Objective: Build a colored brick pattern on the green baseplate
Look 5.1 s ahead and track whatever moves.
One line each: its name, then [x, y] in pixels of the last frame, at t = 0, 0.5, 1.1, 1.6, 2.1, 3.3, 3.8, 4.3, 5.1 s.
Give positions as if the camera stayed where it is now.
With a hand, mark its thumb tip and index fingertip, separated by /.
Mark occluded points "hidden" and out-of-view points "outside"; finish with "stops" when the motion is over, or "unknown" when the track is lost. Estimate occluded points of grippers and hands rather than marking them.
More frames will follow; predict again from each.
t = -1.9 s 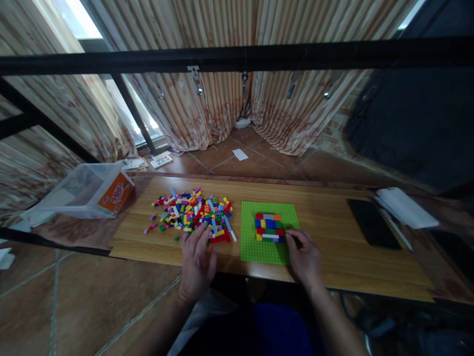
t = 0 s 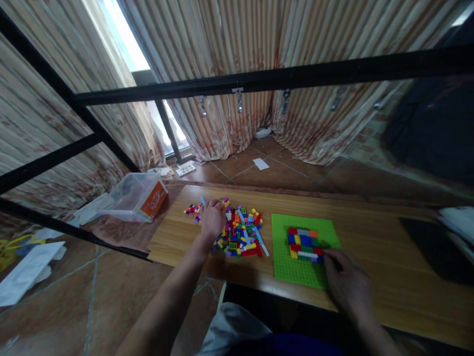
small orange brick: hidden [264, 230] [296, 234] hidden hidden [297, 238] [288, 239] [292, 239] [299, 239]
left hand: [223, 209]/[225, 208] [265, 234]/[265, 232] [294, 236]/[300, 236] [299, 238]/[305, 240] [298, 238]/[304, 240] [299, 238]/[303, 233] [289, 240]/[293, 237] [295, 243]/[290, 240] [253, 225]/[253, 226]
right hand: [325, 256]/[322, 253] [328, 254]/[321, 251] [330, 253]/[321, 251] [330, 253]/[320, 251] [330, 253]/[321, 251] [329, 254]/[321, 252] [331, 254]/[322, 250] [331, 254]/[321, 251] [339, 252]/[332, 249]

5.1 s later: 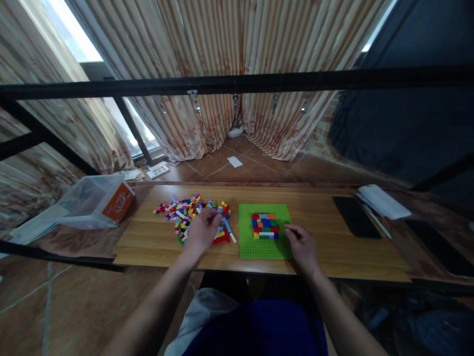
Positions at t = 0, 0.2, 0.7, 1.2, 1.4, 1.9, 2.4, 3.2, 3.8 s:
small light purple brick: hidden hidden hidden hidden hidden hidden [201, 201] [284, 223] [270, 224]
left hand: [219, 216]/[219, 217] [168, 224]/[166, 221] [155, 218]/[157, 212] [158, 219]/[160, 212] stops
right hand: [288, 229]/[284, 228] [289, 226]/[287, 225] [235, 218]/[229, 216] [216, 205]/[210, 204] [215, 206]/[211, 206] [201, 203]/[202, 203] [201, 200]/[200, 201] [285, 221]/[283, 221] [270, 225]/[268, 221]

